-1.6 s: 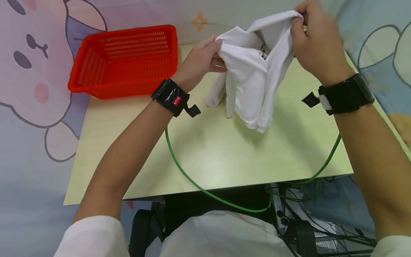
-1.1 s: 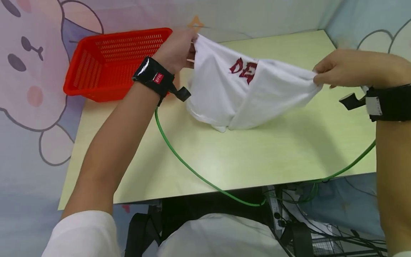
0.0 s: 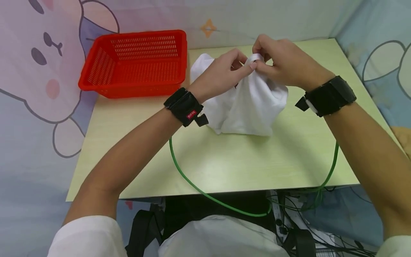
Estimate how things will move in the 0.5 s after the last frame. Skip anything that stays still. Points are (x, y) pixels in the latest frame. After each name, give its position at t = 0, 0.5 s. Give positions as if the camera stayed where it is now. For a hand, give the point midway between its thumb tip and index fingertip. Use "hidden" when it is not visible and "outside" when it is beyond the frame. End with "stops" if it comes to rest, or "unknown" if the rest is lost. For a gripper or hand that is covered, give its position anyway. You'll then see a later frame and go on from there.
white T-shirt with red graphic print: (245, 100) (257, 87)
left hand: (248, 72) (235, 94)
right hand: (252, 65) (270, 29)

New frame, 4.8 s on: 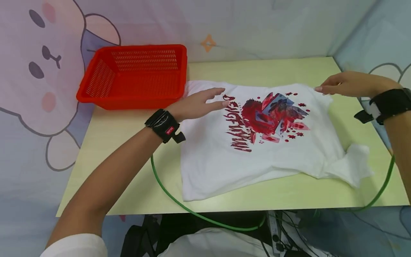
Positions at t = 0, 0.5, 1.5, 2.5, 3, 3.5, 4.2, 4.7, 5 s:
white T-shirt with red graphic print: (263, 132) (263, 132) (264, 127) (264, 123) (262, 128) stops
left hand: (223, 98) (220, 84) (216, 97) (242, 159) (233, 144) (224, 114) (213, 84) (206, 90) (203, 89)
right hand: (310, 94) (296, 83) (310, 85) (320, 153) (320, 165) unknown

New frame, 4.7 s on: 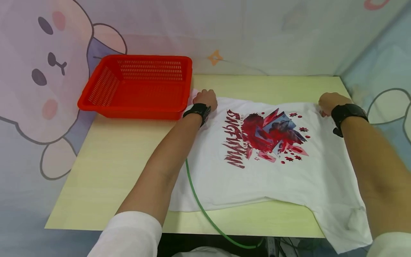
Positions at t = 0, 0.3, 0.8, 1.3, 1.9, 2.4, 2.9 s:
left hand: (212, 102) (209, 101) (208, 102) (208, 102) (209, 100) (207, 90) (214, 97)
right hand: (313, 110) (311, 108) (308, 112) (304, 112) (301, 106) unknown

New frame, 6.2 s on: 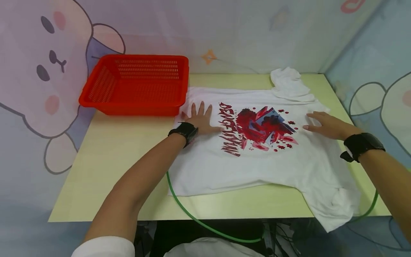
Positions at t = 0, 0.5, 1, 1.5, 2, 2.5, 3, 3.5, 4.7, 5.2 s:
left hand: (215, 118) (215, 125) (207, 142) (204, 155) (200, 176) (190, 182) (187, 186) (187, 187) (181, 178) (183, 171)
right hand: (298, 123) (300, 139) (298, 164) (301, 174) (309, 199) (314, 206) (318, 218) (315, 218) (357, 176) unknown

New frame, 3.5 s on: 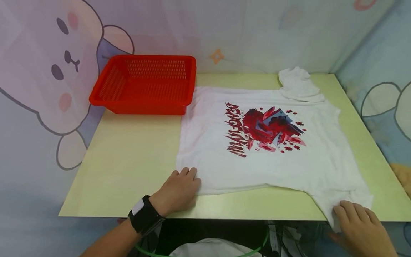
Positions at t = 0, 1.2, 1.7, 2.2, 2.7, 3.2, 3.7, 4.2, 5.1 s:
left hand: (193, 186) (187, 177) (189, 170) (187, 165) (188, 157) (187, 158) (192, 151) (191, 139) (191, 134)
right hand: (323, 221) (368, 179) unknown

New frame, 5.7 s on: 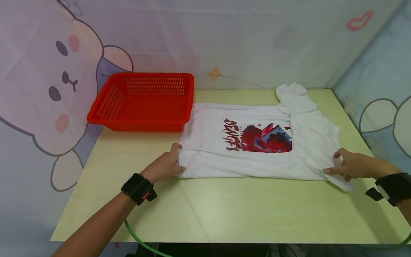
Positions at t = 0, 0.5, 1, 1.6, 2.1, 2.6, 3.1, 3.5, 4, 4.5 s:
left hand: (184, 155) (187, 144) (191, 145) (189, 140) (191, 143) (191, 144) (196, 146) (198, 146) (195, 150) (196, 151)
right hand: (321, 161) (325, 153) (324, 148) (331, 137) (325, 139) (328, 140) (329, 140) (329, 140) (337, 135) (322, 152)

